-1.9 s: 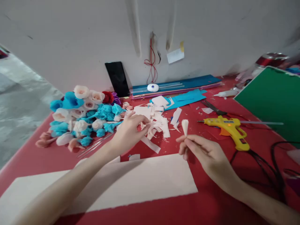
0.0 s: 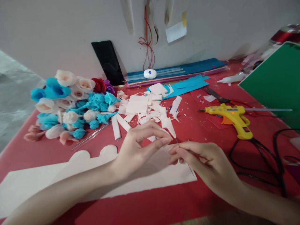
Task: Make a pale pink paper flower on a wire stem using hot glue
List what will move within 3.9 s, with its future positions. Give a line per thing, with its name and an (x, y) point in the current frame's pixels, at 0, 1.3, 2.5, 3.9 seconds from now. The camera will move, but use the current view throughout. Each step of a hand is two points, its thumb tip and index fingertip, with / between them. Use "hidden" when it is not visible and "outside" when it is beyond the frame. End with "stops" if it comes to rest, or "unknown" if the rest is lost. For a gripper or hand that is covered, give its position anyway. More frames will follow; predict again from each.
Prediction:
pale pink paper flower bud on wire stem: (171, 129) (163, 137) (154, 122) (171, 131)
left hand: (170, 138)/(173, 143) (176, 151)/(177, 149) (161, 127)/(161, 129) (179, 155)/(182, 161)
right hand: (176, 150)/(169, 158) (172, 155)/(166, 170) (178, 142)/(177, 141) (186, 132)/(175, 123)

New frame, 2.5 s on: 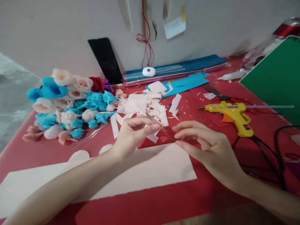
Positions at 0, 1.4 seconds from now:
pale pink paper flower bud on wire stem: (153, 121) (170, 130)
left hand: (160, 126)/(160, 128) (178, 154)/(181, 160)
right hand: (177, 141)/(176, 140) (185, 131)/(173, 122)

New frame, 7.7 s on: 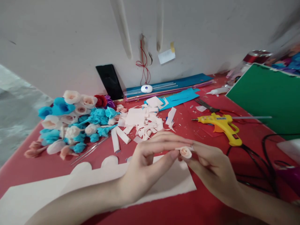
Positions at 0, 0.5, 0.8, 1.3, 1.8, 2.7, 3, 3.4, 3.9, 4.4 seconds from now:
pale pink paper flower bud on wire stem: (186, 153) (184, 151) (181, 149) (175, 139) (179, 138) (179, 168) (185, 166) (185, 168) (185, 171) (185, 168)
pale pink paper petal: (184, 148) (183, 148) (182, 146) (180, 139) (184, 135) (179, 168) hidden hidden hidden hidden
left hand: (180, 151)/(198, 151) (186, 153)/(196, 148) (186, 155)/(193, 150) (180, 144)/(186, 147) (166, 129)/(175, 123) (178, 167)/(195, 168) (175, 167)/(185, 172) (177, 171)/(184, 176) (178, 174)/(183, 179) (179, 167)/(183, 174)
right hand: (178, 154)/(184, 167) (180, 152)/(179, 160) (179, 151)/(177, 158) (176, 153)/(172, 151) (182, 146)/(180, 150) (187, 172)/(194, 179) (189, 171)/(186, 175) (192, 171)/(187, 175) (195, 177)/(188, 182) (190, 175)/(187, 178)

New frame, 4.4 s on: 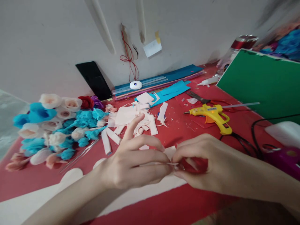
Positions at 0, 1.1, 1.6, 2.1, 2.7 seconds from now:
pale pink paper flower bud on wire stem: (172, 164) (165, 151) (164, 153) (160, 150) (160, 153)
yellow hot glue gun: (213, 114) (210, 113) (223, 103) (226, 127) (227, 132)
left hand: (165, 165)/(169, 171) (154, 155)/(160, 157) (144, 161)/(156, 162) (150, 147)/(155, 158) (147, 154)/(155, 161)
right hand: (178, 171)/(176, 174) (213, 119)/(214, 114) (220, 120)/(221, 117) (209, 144)/(222, 131) (215, 145)/(228, 148)

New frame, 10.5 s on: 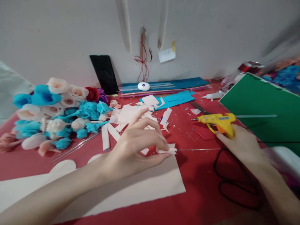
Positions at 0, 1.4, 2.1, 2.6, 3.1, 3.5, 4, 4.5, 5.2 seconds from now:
pale pink paper flower bud on wire stem: (168, 149) (177, 165) (179, 166) (179, 168) (174, 169) (174, 169) (173, 168) (172, 166) (172, 159)
pale pink paper petal: (170, 149) (179, 165) (180, 166) (180, 168) (177, 166) (177, 167) (176, 166) (174, 165) (173, 159)
yellow hot glue gun: (221, 122) (215, 131) stops
left hand: (169, 148)/(167, 151) (174, 166)/(172, 173) (171, 163)/(173, 171) (171, 164)/(175, 174) (173, 164)/(178, 172) (173, 164)/(176, 172) (175, 164)/(176, 172) (174, 163)/(182, 163) (177, 162)/(180, 156)
right hand: (216, 130)/(222, 130) (197, 183)/(184, 176) (198, 174)/(186, 172) (206, 183)/(197, 176) unknown

